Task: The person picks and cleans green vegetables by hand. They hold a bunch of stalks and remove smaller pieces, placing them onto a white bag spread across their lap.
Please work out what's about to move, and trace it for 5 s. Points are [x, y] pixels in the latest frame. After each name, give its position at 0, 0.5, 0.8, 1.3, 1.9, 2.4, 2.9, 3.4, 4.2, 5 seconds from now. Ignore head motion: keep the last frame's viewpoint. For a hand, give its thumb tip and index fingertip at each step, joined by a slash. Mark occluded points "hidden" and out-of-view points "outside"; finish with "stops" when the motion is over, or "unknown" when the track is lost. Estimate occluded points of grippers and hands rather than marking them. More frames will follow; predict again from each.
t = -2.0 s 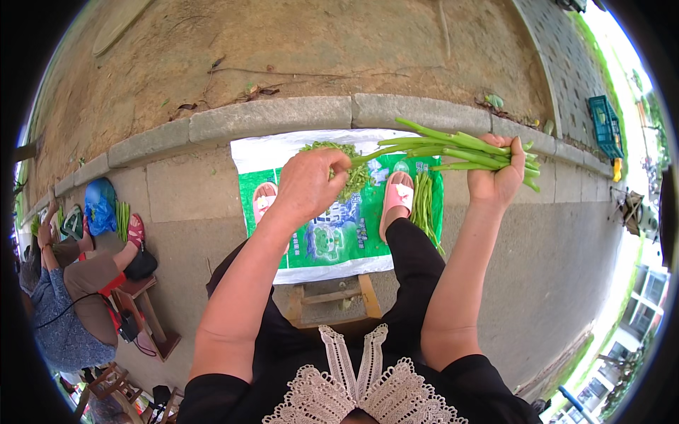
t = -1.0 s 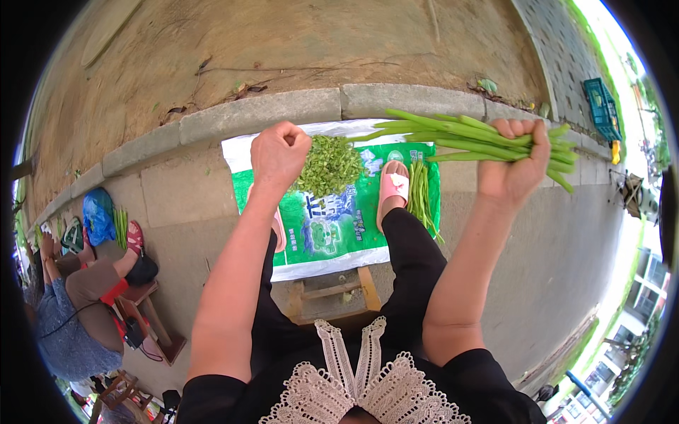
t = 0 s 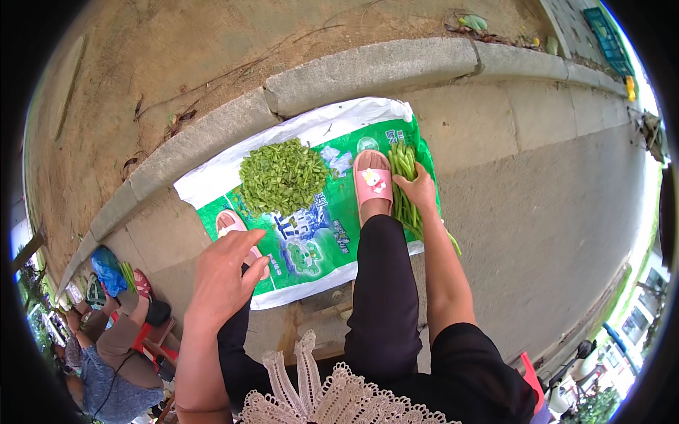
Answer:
bunch of green vegetable stalks: [407, 182] [407, 186] [403, 182] [400, 180] [404, 180] [418, 184] [434, 190] [489, 206] [151, 232] [153, 283]
left hand: [262, 262]/[259, 237] [270, 275]/[270, 249] [275, 283]/[275, 257] [279, 289]/[281, 264] [278, 289]/[283, 263] [282, 293]/[282, 268] [286, 298]/[287, 271] [280, 294]/[279, 265] [142, 307]/[156, 205] [162, 293]/[173, 267]
right hand: [396, 178]/[419, 163] [395, 193]/[422, 162] [391, 192]/[418, 162] [384, 186]/[412, 162] [396, 187]/[413, 162] [410, 183]/[426, 160] [427, 185]/[434, 167] [480, 198]/[483, 183] [170, 253]/[158, 190] [141, 266]/[158, 200]

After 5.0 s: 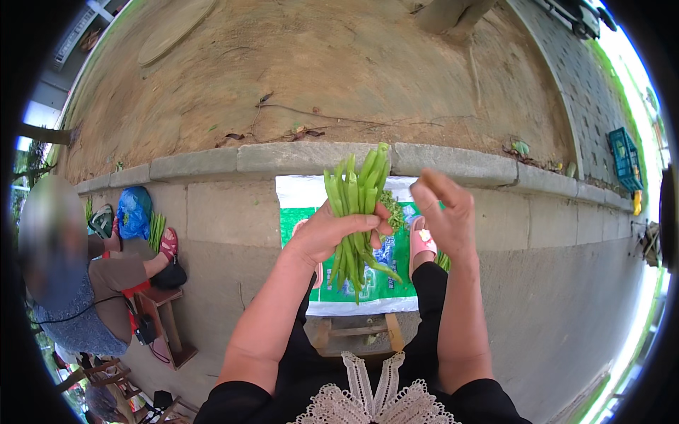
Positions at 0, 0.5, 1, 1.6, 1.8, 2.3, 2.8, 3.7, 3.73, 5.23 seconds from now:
bunch of green vegetable stalks: [355, 215] [376, 236] [368, 229] [357, 208] [339, 196] [352, 206] [369, 206] [372, 208] [372, 209] [369, 202]
left hand: [374, 220]/[384, 211] [390, 252]/[407, 237] [381, 235]/[401, 227] [375, 201]/[379, 198] [354, 198]/[354, 193] [370, 197]/[368, 187] [391, 206]/[388, 197] [391, 209]/[393, 199] [392, 210]/[393, 200] [370, 223]/[368, 212]
right hand: [412, 192]/[419, 174] [454, 166]/[439, 152] [406, 186]/[394, 204] [397, 187]/[392, 197] [373, 211]/[368, 209] outside [416, 194]/[418, 186] [421, 185]/[408, 193] [419, 185]/[406, 192] [419, 224]/[412, 208]

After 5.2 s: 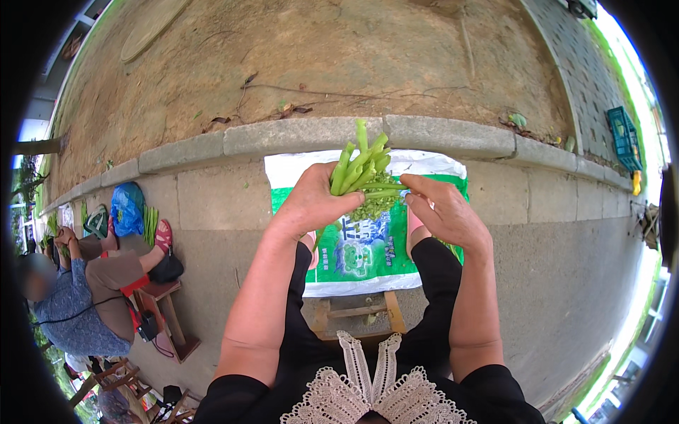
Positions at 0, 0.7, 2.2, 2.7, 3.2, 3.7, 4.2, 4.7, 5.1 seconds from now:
bunch of green vegetable stalks: [359, 175] [357, 174] [324, 175] [343, 173] [323, 168] [328, 167] [316, 165] [350, 179] [360, 174]
smaller bunch of green vegetable stalks: hidden hidden hidden hidden [466, 173] [422, 176] [462, 169] [427, 171] [398, 174]
left hand: [360, 197]/[359, 185] [360, 199]/[358, 188] [349, 180]/[352, 167] [364, 172]/[365, 160] [346, 161]/[345, 151] [352, 164]/[354, 155] [338, 155]/[337, 148] [378, 179]/[376, 169] [390, 184]/[382, 173]
right hand: [414, 197]/[406, 180] [404, 198]/[401, 190] [470, 146]/[461, 160] [378, 165]/[370, 162] [466, 134]/[455, 133] [437, 134]/[422, 141] [494, 135]/[482, 134] [406, 150]/[405, 152] [366, 181]/[375, 166]

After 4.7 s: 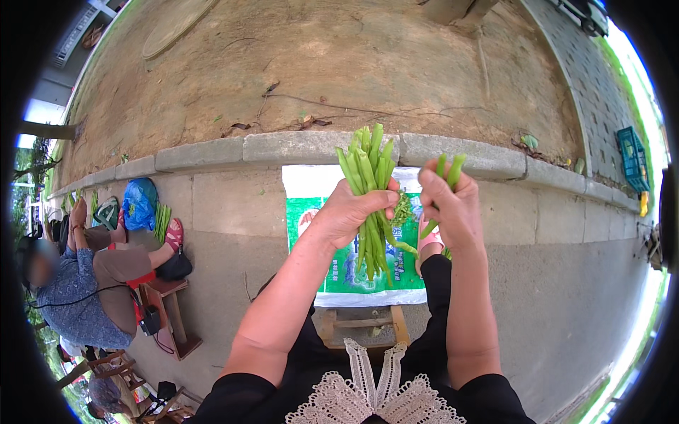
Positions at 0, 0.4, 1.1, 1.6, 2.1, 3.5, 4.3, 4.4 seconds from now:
smaller bunch of green vegetable stalks: [442, 191] [416, 192] [428, 195] [437, 196] [431, 195] [431, 197] [447, 192] [441, 195]
left hand: [396, 196]/[395, 186] [407, 200]/[400, 190] [397, 193]/[400, 184] [398, 191]/[398, 184] [401, 198]/[403, 189] [396, 194]/[397, 187] [407, 204]/[404, 199] [409, 206]/[406, 201]
right hand: [424, 170]/[423, 172] [386, 197]/[394, 183] [433, 168]/[418, 176] [431, 173]/[423, 167] [413, 176]/[409, 187] [413, 173]/[412, 177] [443, 167]/[438, 156] [426, 173]/[425, 162]

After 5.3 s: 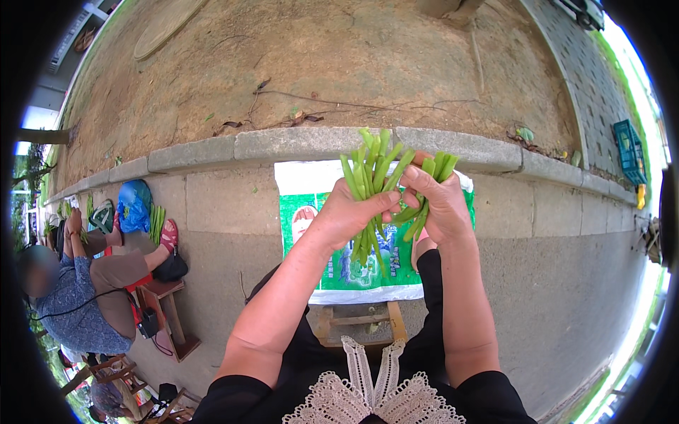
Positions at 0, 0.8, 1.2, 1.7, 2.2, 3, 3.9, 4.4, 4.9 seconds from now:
bunch of green vegetable stalks: [369, 193] [328, 173] [357, 190] [374, 197] [378, 199] [371, 196] [374, 198] [371, 198] [363, 189]
smaller bunch of green vegetable stalks: [428, 193] [478, 187] [453, 191] [422, 195] [424, 194] [422, 195] [428, 192] stops
left hand: [397, 194]/[398, 188] [350, 159]/[351, 161] [385, 190]/[384, 181] [400, 206]/[404, 203] [403, 217]/[406, 213] [398, 194]/[400, 186] [401, 204]/[402, 199] [392, 183]/[402, 188] [380, 176]/[385, 171]
right hand: [409, 167]/[410, 166] [517, 151]/[511, 153] [443, 162]/[445, 157] [388, 192]/[394, 192] [394, 187]/[398, 187] [406, 171]/[405, 173] [406, 173]/[411, 176] [425, 162]/[421, 168] [437, 159]/[424, 162]

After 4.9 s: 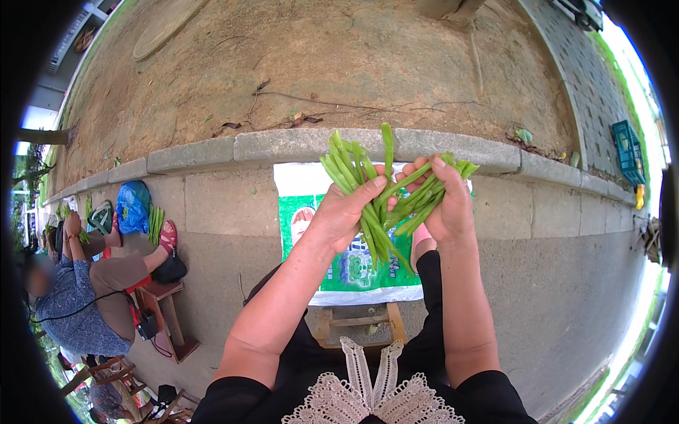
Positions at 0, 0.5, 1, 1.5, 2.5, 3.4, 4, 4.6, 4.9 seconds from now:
bunch of green vegetable stalks: [363, 191] [329, 175] [314, 171] [346, 188] [361, 198] [369, 205] [363, 201] stops
smaller bunch of green vegetable stalks: [430, 193] [488, 192] [499, 191] [461, 188] [478, 197] [431, 195] [426, 196] [433, 197] [433, 197]
left hand: [379, 177]/[384, 173] [326, 148]/[334, 144] [298, 141]/[304, 136] [363, 170]/[360, 163] [390, 194]/[390, 187] [390, 188]/[397, 194] [396, 194]/[390, 188] [391, 195]/[391, 174] [385, 190]/[387, 169]
right hand: [437, 161]/[424, 163] [532, 163]/[528, 158] [540, 160]/[537, 158] [455, 160]/[460, 149] [480, 162]/[481, 154] [413, 183]/[413, 178] [413, 175]/[414, 173] [437, 159]/[434, 156] [436, 160]/[430, 158]

